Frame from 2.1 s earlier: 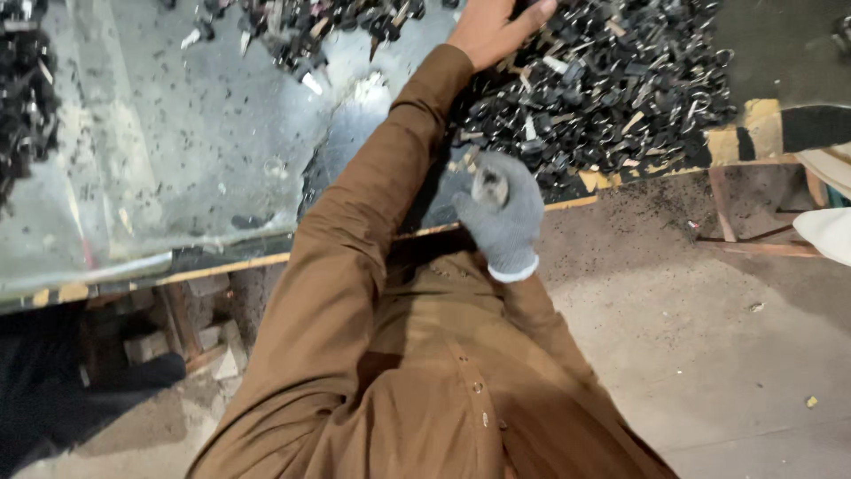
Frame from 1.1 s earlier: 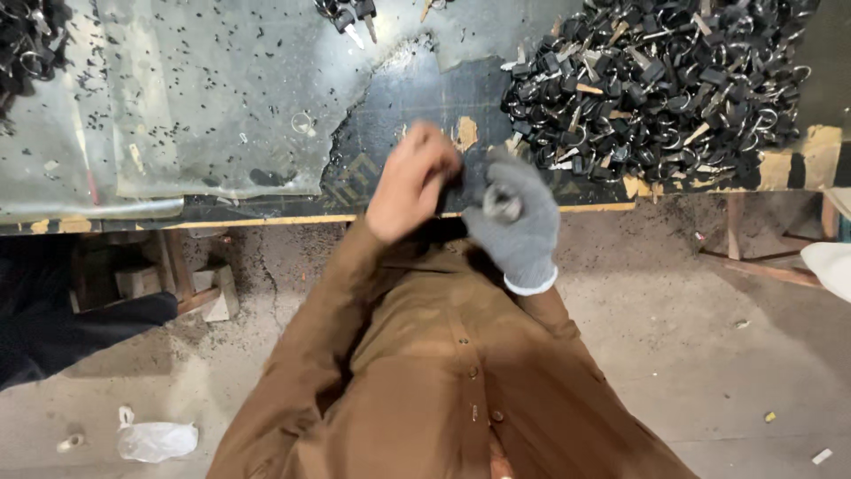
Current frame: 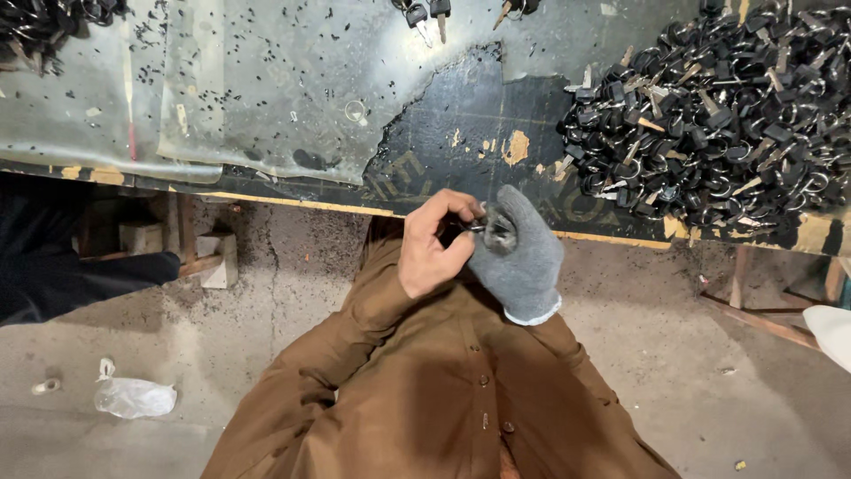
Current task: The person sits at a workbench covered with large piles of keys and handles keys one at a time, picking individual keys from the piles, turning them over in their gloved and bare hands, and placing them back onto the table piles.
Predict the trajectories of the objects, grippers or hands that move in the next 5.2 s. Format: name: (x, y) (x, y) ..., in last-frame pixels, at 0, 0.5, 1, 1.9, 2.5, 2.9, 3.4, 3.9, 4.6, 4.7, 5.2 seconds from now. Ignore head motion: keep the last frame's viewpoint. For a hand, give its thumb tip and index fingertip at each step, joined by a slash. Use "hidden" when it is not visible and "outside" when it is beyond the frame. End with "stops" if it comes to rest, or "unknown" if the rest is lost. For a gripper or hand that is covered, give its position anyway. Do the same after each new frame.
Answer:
small blade tool with taped handle: (497, 233) (529, 176) hidden hidden (482, 182) hidden hidden hidden (565, 213) (562, 215) (523, 188)
black-headed keys on a ring: (468, 224) (499, 137) (488, 147) (474, 138) (481, 152) (478, 143) (477, 146) (477, 148) hidden hidden hidden
left hand: (467, 229)/(466, 214) (475, 174)/(498, 154) (459, 182)/(475, 170) (457, 175)/(491, 150) (456, 173)/(460, 162) (444, 167)/(456, 151) (445, 178)/(455, 158) (443, 182)/(430, 143) (548, 124)/(586, 81) (537, 142)/(561, 101) (480, 172)/(491, 153)
right hand: (471, 232)/(506, 189) (520, 174)/(542, 145) (484, 190)/(486, 172) (500, 205)/(505, 180) (477, 187)/(484, 172) (465, 179)/(465, 161) (461, 177)/(462, 159) (458, 186)/(457, 163) (529, 219)/(581, 183) (522, 221)/(572, 185) (512, 194)/(540, 154)

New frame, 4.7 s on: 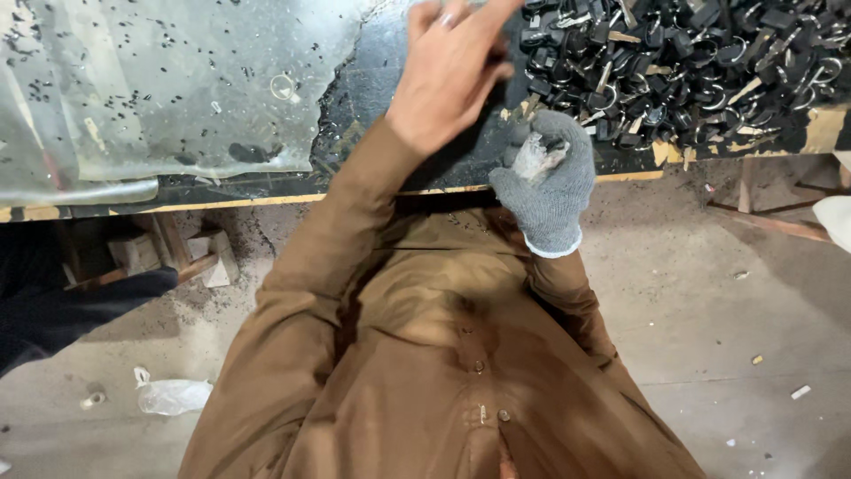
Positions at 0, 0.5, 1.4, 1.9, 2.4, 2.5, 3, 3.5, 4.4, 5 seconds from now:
small blade tool with taped handle: (536, 156) (486, 135) (483, 162) (482, 176) (518, 106) (481, 134) hidden hidden (437, 151) (545, 144)
black-headed keys on a ring: hidden (450, 93) (456, 95) (453, 171) (456, 106) (447, 102) (434, 116) (439, 99) (417, 105) (442, 165)
left hand: (496, 77)/(513, 21) (439, 124)/(445, 100) (433, 133)/(436, 116) (434, 185)/(444, 141) (429, 137)/(443, 104) (431, 121)/(435, 93) (424, 133)/(431, 121) (427, 131)/(428, 123) (405, 128)/(392, 93) (409, 163)/(420, 111)
right hand: (495, 171)/(542, 119) (477, 144)/(497, 92) (448, 137)/(444, 107) (454, 185)/(490, 117) (482, 126)/(523, 66) (474, 141)/(498, 85) (445, 140)/(447, 120) (444, 140)/(446, 123) (431, 164)/(435, 132) (541, 137)/(547, 87)

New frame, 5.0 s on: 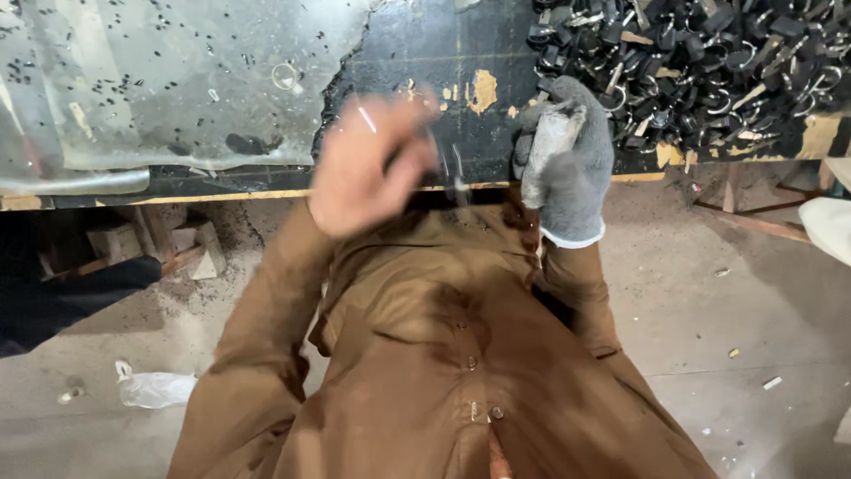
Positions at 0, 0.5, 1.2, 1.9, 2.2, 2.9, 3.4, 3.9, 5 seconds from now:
small blade tool with taped handle: (552, 144) (541, 149) (475, 173) (476, 154) (473, 150) (466, 142) (461, 136) hidden (548, 149)
black-headed keys on a ring: hidden hidden (448, 130) (461, 88) (458, 90) (457, 80) (454, 89) (444, 94) hidden
right hand: (549, 136)/(555, 85) (499, 169)/(539, 111) (465, 167)/(483, 137) (471, 160)/(483, 124) (453, 133)/(457, 103) (450, 124)/(451, 100) (456, 148)/(459, 113) (447, 159)/(446, 128) (525, 159)/(553, 105)

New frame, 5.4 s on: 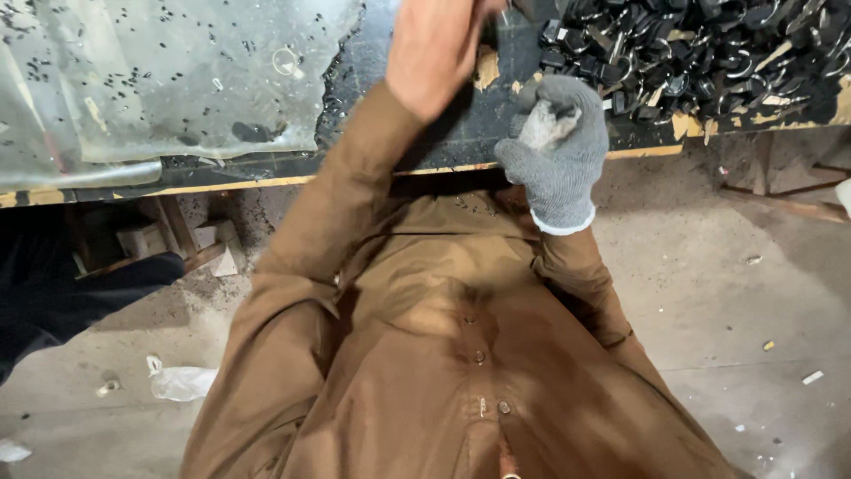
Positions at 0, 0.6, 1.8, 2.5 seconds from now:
small blade tool with taped handle: (545, 125) (494, 164) (465, 103) hidden
black-headed keys on a ring: hidden (470, 167) (463, 68) (441, 68)
right hand: (499, 141)/(544, 91) (461, 166)/(475, 121) (458, 112)/(463, 92) (448, 128)/(446, 88)

